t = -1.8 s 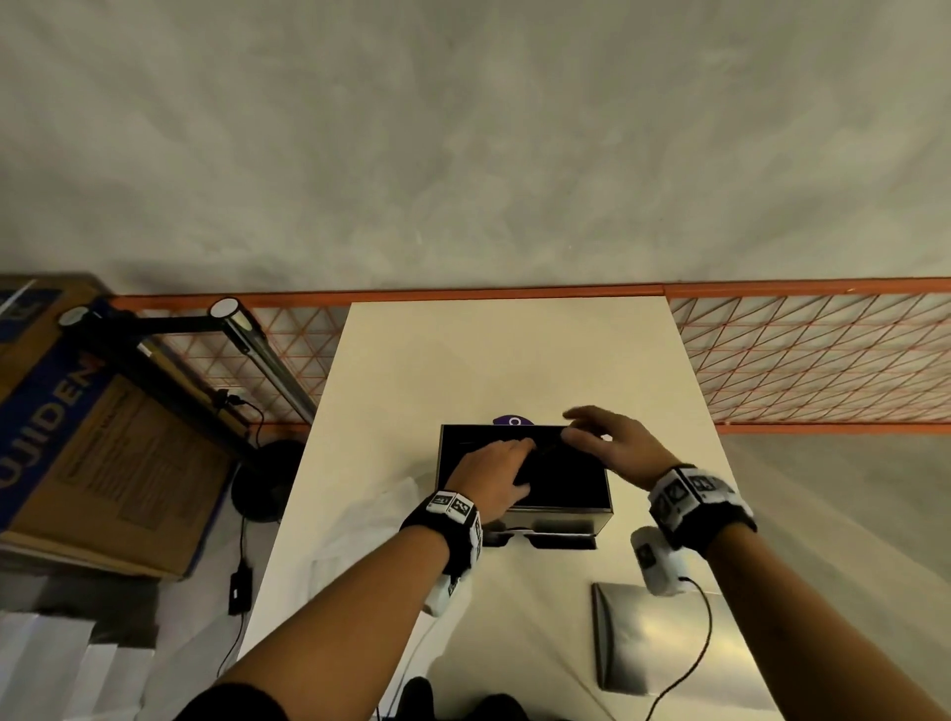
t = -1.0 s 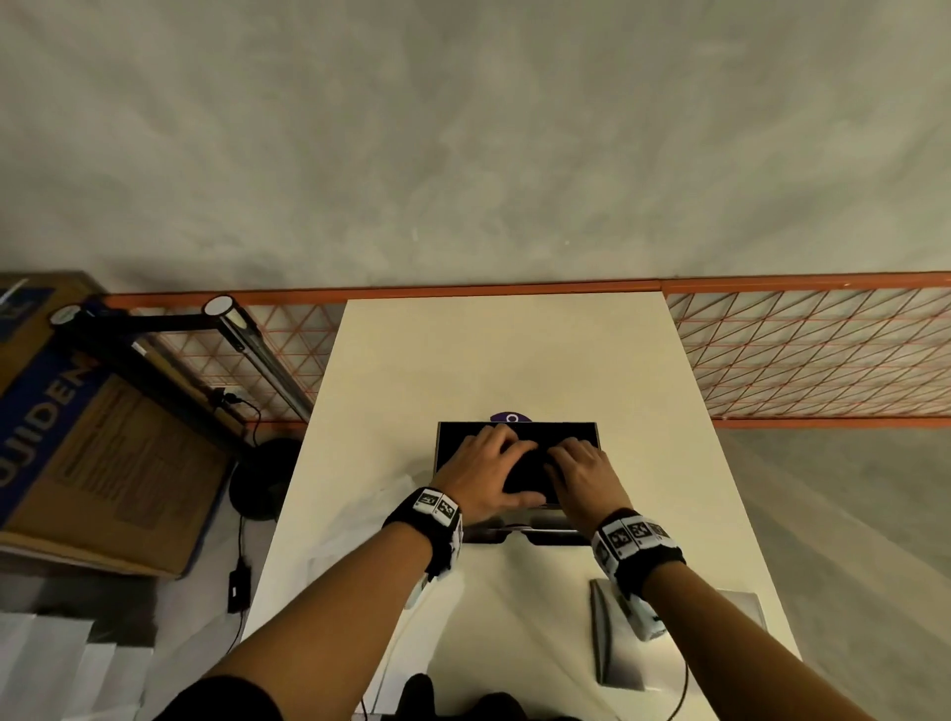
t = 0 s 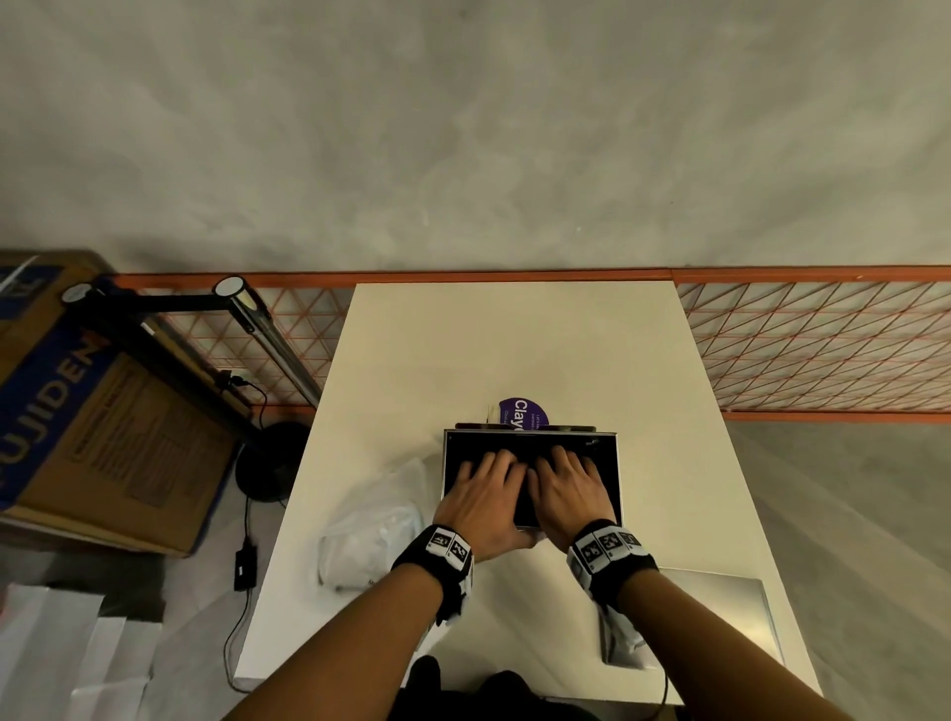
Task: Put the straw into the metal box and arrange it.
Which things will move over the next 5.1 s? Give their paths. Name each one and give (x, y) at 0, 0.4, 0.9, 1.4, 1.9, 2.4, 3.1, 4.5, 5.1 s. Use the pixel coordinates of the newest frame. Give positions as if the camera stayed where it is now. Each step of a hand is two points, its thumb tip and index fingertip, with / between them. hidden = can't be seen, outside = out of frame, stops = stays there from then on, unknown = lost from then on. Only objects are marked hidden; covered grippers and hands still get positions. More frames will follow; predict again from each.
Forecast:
bunch of black straws: (530, 468) (528, 465) (526, 476) (527, 476) (526, 475) (528, 481) stops
left hand: (543, 531)/(523, 475) (538, 526)/(526, 459) (543, 528)/(521, 464) (543, 528)/(519, 470) (544, 529)/(522, 471) (545, 533)/(520, 441) (537, 551)/(522, 472) (531, 531)/(525, 472) (535, 537)/(523, 481)
right hand: (533, 477)/(536, 475) (534, 486)/(533, 473) (516, 468)/(515, 446) (513, 462)/(516, 437) (513, 462)/(517, 440) (518, 480)/(520, 446) (529, 489)/(538, 485) (512, 505)/(535, 474) (515, 522)/(536, 470)

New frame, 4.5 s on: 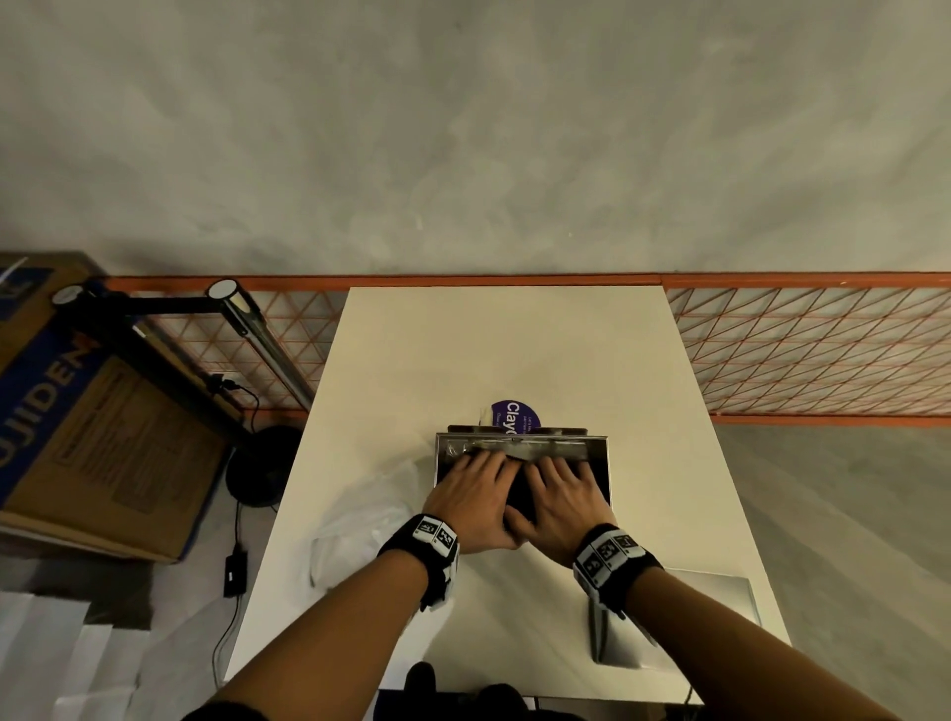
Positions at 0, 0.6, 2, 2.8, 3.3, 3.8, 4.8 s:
bunch of black straws: (522, 491) (522, 486) (522, 481) (521, 473) (521, 473) (521, 468) (520, 457)
right hand: (503, 505)/(527, 475) (506, 521)/(528, 470) (539, 539)/(529, 478) (538, 540)/(532, 483) (540, 543)/(531, 487) (534, 534)/(527, 466) (526, 523)/(519, 486)

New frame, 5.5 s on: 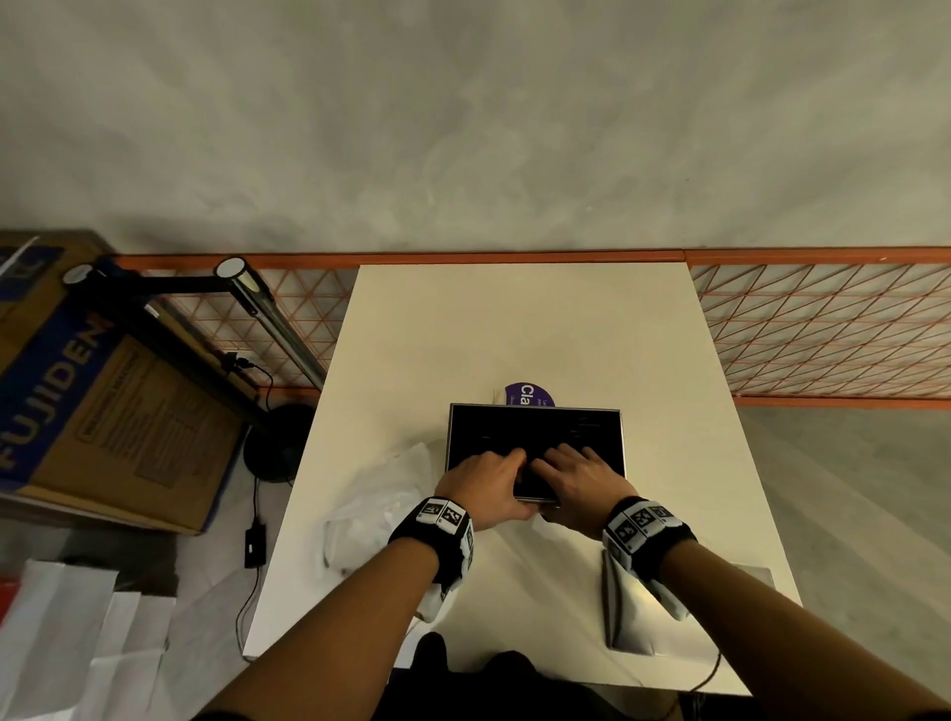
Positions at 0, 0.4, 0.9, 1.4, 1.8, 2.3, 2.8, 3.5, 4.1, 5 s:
bunch of black straws: (535, 449) (536, 462) (536, 469) (535, 462) (536, 463) (535, 459) (536, 463) (536, 458) (535, 454) (536, 441)
left hand: (537, 505)/(519, 472) (537, 526)/(525, 487) (539, 527)/(524, 493) (533, 520)/(526, 478) (535, 522)/(516, 487) (533, 517)/(511, 500) (525, 527)/(513, 509) (528, 523)/(512, 505) (524, 520)/(512, 505) (521, 498)/(509, 492)
right hand: (545, 518)/(536, 478) (550, 528)/(535, 499) (548, 527)/(537, 495) (553, 517)/(530, 472) (550, 521)/(522, 489) (550, 522)/(527, 492) (542, 527)/(530, 497) (539, 524)/(526, 504) (543, 531)/(537, 513) (549, 508)/(539, 498)

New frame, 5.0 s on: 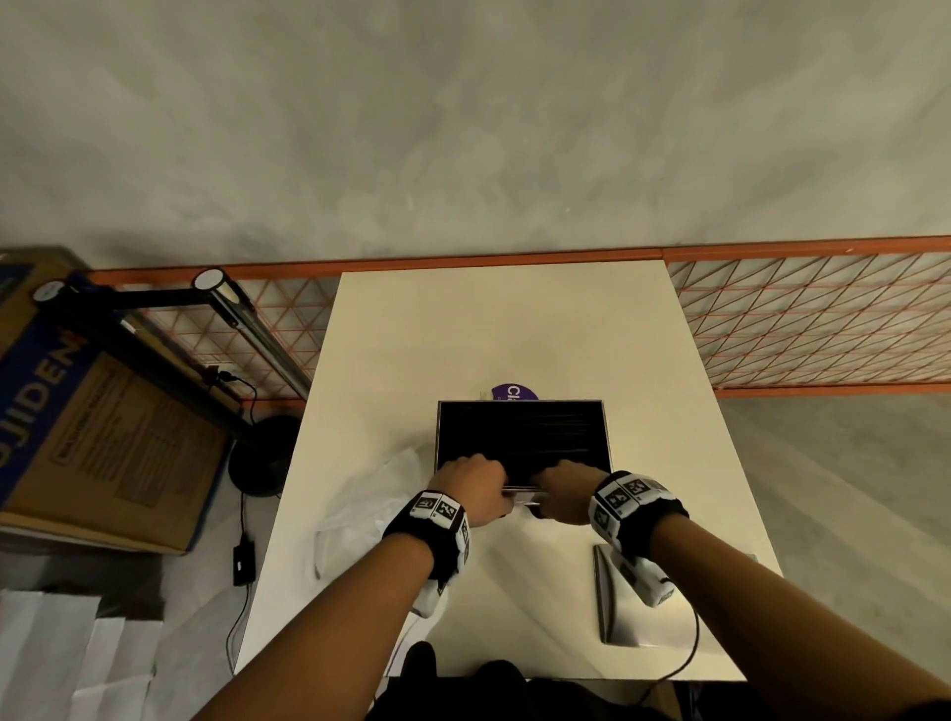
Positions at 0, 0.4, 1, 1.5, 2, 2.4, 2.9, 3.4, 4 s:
rectangular metal box: (523, 453) (521, 452) (520, 453) (520, 453) (520, 453) (521, 448) (528, 460) (511, 434) (521, 455)
bunch of black straws: (523, 440) (521, 435) (520, 432) (521, 430) (520, 432) (521, 428) (528, 444) (509, 423) (517, 446)
left hand: (511, 497)/(498, 492) (525, 495)/(515, 427) (516, 487)/(502, 435) (520, 479)/(508, 458) (499, 452)/(490, 434) (444, 426)/(434, 436) (443, 442)/(435, 443) (425, 432)/(418, 432) (440, 456)/(433, 445)
right hand: (539, 506)/(529, 497) (517, 451)/(521, 426) (525, 479)/(530, 452) (521, 457)/(528, 442) (552, 440)/(553, 434) (604, 427)/(603, 437) (623, 458)/(621, 449) (604, 415)/(602, 417) (504, 458)/(494, 433)

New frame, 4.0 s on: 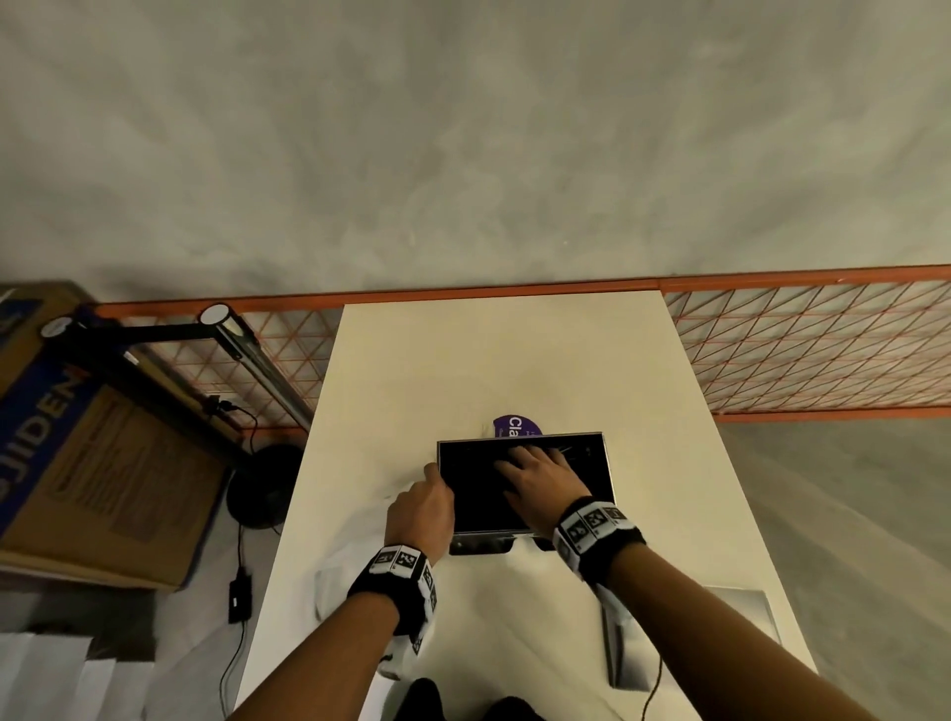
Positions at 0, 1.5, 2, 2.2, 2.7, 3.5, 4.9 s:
rectangular metal box: (525, 491) (525, 495) (526, 495) (527, 494) (525, 491) (526, 486) (526, 454)
bunch of black straws: (520, 482) (522, 489) (522, 488) (523, 487) (524, 481) (525, 467) (526, 436)
left hand: (443, 492)/(436, 481) (442, 498)/(435, 486) (441, 492)/(435, 481) (442, 490)/(435, 479) (443, 482)/(432, 468) (443, 471)/(435, 467) (439, 447)/(434, 453)
right hand: (507, 495)/(497, 468) (559, 466)/(573, 466) (553, 482)/(581, 472) (554, 478)/(578, 468) (555, 478)/(578, 457) (488, 470)/(488, 446) (623, 459)/(619, 451)

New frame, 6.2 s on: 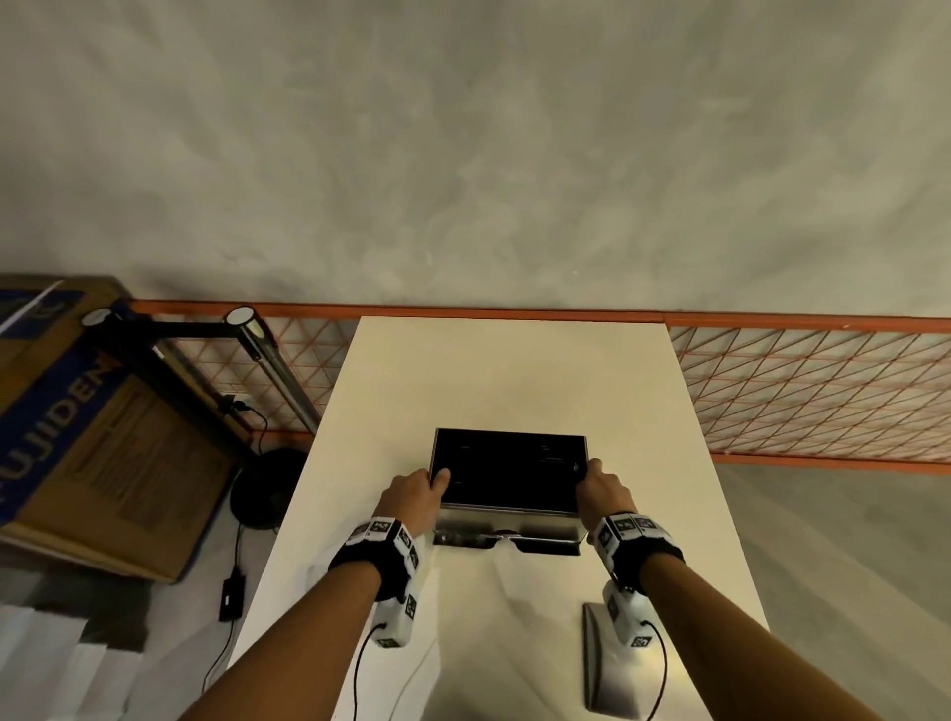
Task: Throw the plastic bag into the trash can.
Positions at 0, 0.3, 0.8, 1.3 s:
left hand: (444, 469)/(428, 494) (381, 589)/(379, 605) unknown
right hand: (589, 482)/(590, 483) (545, 458)/(548, 458) unknown

